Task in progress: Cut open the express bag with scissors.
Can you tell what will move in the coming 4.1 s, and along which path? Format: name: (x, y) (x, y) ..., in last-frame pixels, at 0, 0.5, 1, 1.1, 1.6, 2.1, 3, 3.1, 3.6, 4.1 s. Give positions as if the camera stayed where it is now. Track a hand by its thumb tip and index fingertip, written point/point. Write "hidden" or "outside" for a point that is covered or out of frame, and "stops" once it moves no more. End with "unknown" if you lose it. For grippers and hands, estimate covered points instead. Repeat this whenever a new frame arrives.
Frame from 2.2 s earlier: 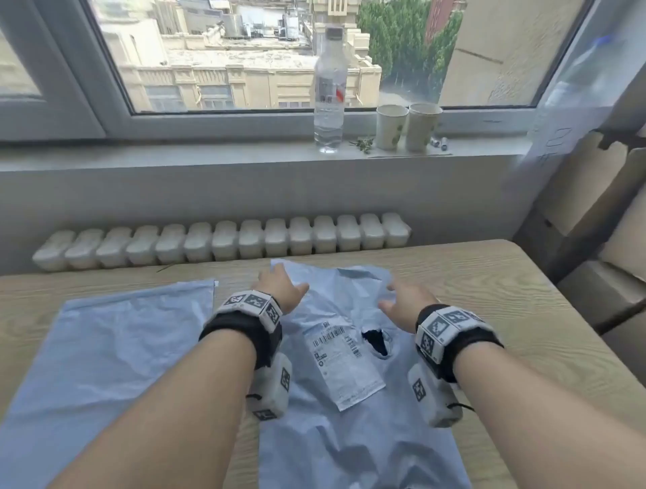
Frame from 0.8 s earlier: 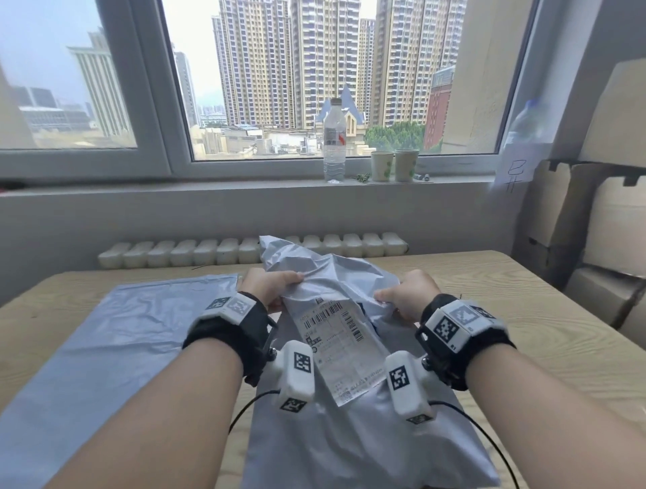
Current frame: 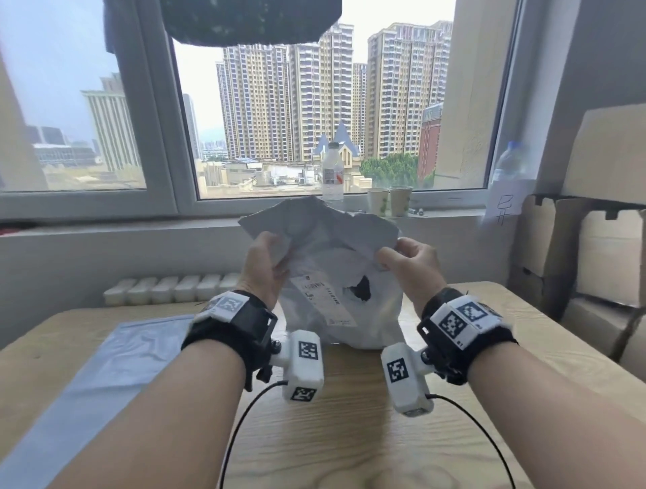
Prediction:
crumpled gray express bag: (328, 277) (315, 320) (336, 336) (343, 337) (344, 339) (334, 342) (342, 354) (342, 354) (343, 351) (340, 357)
black-handled scissors: hidden (427, 327) (427, 327) (427, 327) (441, 370) (434, 359) (335, 437) (332, 444) (309, 472) outside
left hand: (280, 237)/(291, 236) (259, 309)/(271, 314) (310, 364)/(285, 345) (307, 368)/(291, 355) (300, 383)/(281, 361) (289, 384)/(285, 376) (288, 424)/(274, 416) (277, 440)/(270, 419) (278, 440)/(266, 427) (256, 423)/(256, 431)
right hand: (376, 253)/(370, 250) (350, 346)/(348, 356) (415, 344)/(410, 351) (429, 346)/(424, 347) (443, 377)/(452, 372) (431, 352)/(436, 360) (317, 413)/(330, 438) (310, 415)/(329, 448) (295, 438)/(307, 469) (273, 455)/(289, 484)

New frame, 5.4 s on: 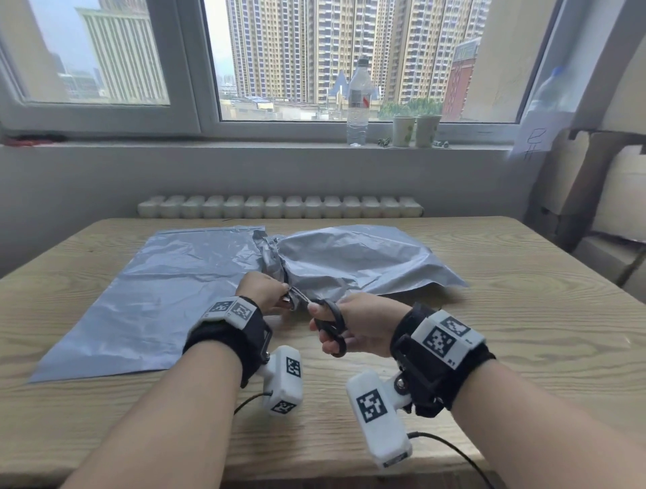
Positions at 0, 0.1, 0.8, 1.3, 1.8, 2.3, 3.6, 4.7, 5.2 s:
black-handled scissors: (321, 314) (317, 313) (310, 304) (300, 297) (307, 299) (307, 298) (315, 281) (312, 298) (302, 290)
left hand: (287, 290)/(290, 293) (286, 288)/(287, 288) (275, 289)/(282, 291) (280, 287)/(285, 286) (277, 284)/(283, 290) (281, 271)/(282, 276) (280, 274)/(285, 270) (282, 266)/(285, 281) (281, 281)/(284, 283)
right hand: (305, 305)/(311, 324) (300, 299)/(310, 329) (297, 300)/(302, 312) (287, 282)/(294, 314) (296, 296)/(298, 314) (296, 282)/(298, 311) (303, 274)/(305, 293) (299, 292)/(305, 308) (288, 275)/(294, 305)

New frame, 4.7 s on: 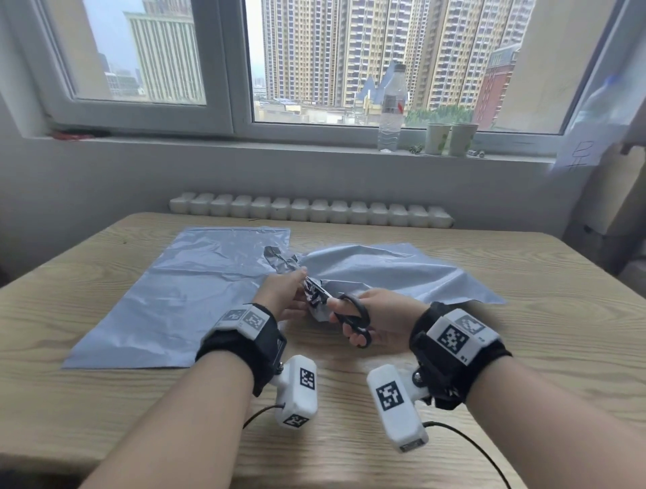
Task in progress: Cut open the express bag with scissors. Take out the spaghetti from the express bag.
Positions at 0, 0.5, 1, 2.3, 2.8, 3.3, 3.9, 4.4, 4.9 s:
crumpled gray express bag: (386, 274) (383, 272) (383, 272) (385, 264) (384, 260) (392, 264) (401, 274) (422, 274) (422, 280)
black-handled scissors: (340, 308) (329, 299) (341, 302) (317, 290) (328, 285) (405, 275) (425, 268) (518, 266) (535, 318)
left hand: (309, 271)/(311, 287) (307, 287)/(310, 290) (301, 264)/(303, 280) (301, 300)/(304, 293) (298, 295)/(306, 292) (315, 267)/(326, 269) (336, 265)/(308, 230) (394, 264)/(410, 251) (392, 275)/(405, 270)
right hand: (327, 301)/(332, 317) (317, 282)/(320, 313) (325, 294)/(329, 314) (304, 274)/(311, 304) (316, 280)/(322, 298) (393, 279)/(396, 281) (408, 273)/(413, 270) (508, 274)/(516, 272) (530, 328)/(545, 319)

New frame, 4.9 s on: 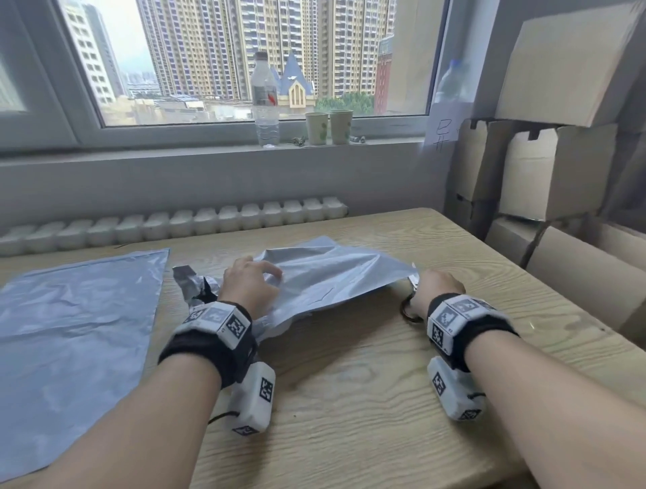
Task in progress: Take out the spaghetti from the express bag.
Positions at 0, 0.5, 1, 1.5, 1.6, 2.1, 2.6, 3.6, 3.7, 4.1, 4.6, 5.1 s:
crumpled gray express bag: (308, 282) (269, 284) (188, 306) (188, 326) (193, 319) (236, 287) (231, 302) (145, 348) stops
black-handled scissors: (413, 297) (399, 310) stops
clear pack of spaghetti: hidden hidden (253, 326) (253, 326) (253, 326) (246, 310) (237, 290) (240, 210) (229, 201) (198, 153) (231, 169) (360, 222)
left hand: (275, 284)/(288, 276) (203, 295)/(230, 274) (192, 279)/(188, 285) (254, 276)/(240, 293) (242, 262)/(232, 276) (229, 309)/(224, 278) (224, 285)/(229, 289) (271, 256)/(270, 228) (270, 237)/(264, 213) (240, 169)/(232, 156) (237, 167)/(248, 181) (277, 277)/(280, 261)
right hand: (412, 307)/(424, 294) (305, 293)/(325, 302) (296, 248)/(292, 239) (287, 312)/(289, 303) (277, 299)/(281, 294) (240, 320)/(254, 299) (261, 273)/(219, 268) (276, 104)/(250, 90) (228, 67)/(253, 71) (241, 190)/(274, 142) (267, 224)/(276, 209) (371, 243)/(382, 208)

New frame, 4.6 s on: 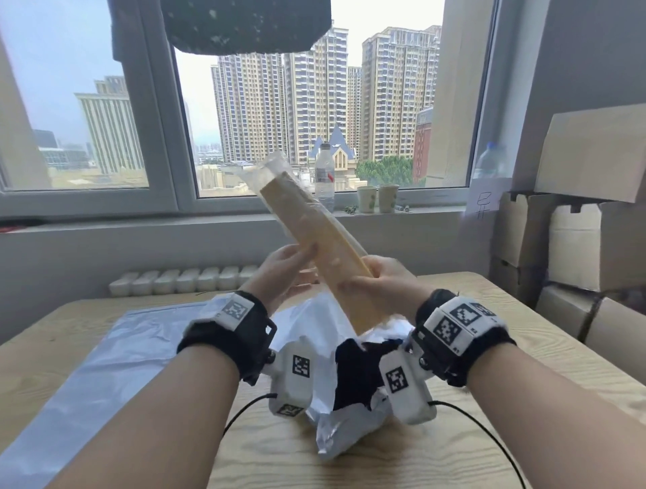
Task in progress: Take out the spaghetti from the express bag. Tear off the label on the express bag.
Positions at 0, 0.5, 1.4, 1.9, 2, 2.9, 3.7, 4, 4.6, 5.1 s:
crumpled gray express bag: (338, 363) (338, 363) (338, 363) (310, 344) (312, 325) (332, 401) (329, 429) (314, 425) stops
clear pack of spaghetti: (321, 247) (412, 287) (403, 330) stops
white shipping label: hidden hidden hidden hidden hidden (344, 356) (309, 391) stops
left hand: (319, 243)/(322, 251) (338, 330)/(340, 316) (289, 365)/(310, 352) (283, 390)/(288, 356) (292, 355)/(284, 334) (280, 302)/(258, 313) (283, 418)/(290, 361) (291, 413)/(284, 403) (315, 440)/(294, 425) (304, 434)/(294, 420)
right hand: (339, 286)/(343, 273) (421, 305)/(430, 274) (346, 392)/(343, 351) (364, 302)/(348, 301) (361, 266)/(343, 268) (388, 336)/(387, 309) (315, 457)/(313, 407) (312, 436)/(311, 430) (314, 413)/(319, 422) (320, 433)/(323, 425)

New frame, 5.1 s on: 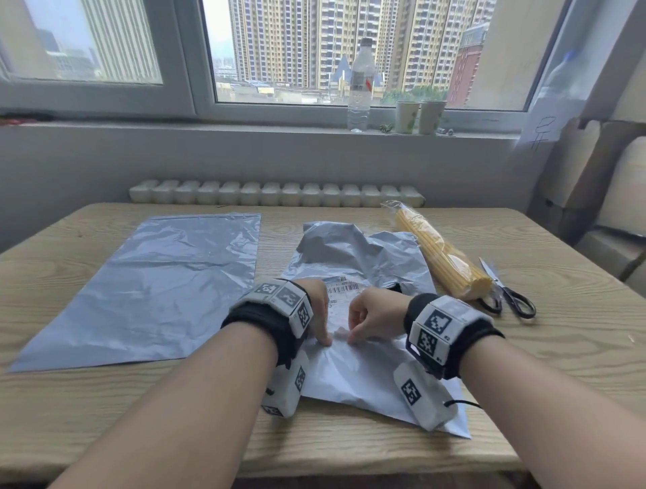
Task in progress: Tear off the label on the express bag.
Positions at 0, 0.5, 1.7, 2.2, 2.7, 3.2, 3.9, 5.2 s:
left hand: (330, 339)/(320, 327) (352, 344)/(322, 324) (353, 338)/(315, 314) (349, 342)/(305, 322) (332, 342)/(303, 336) (324, 336)/(299, 321) (326, 335)/(298, 318) (340, 333)/(307, 311)
right hand: (347, 339)/(351, 333) (348, 323)/(357, 326) (350, 332)/(355, 330) (351, 317)/(356, 320) (332, 300)/(349, 321) (325, 316)/(333, 312) (334, 298)/(344, 299) (334, 304)/(346, 301)

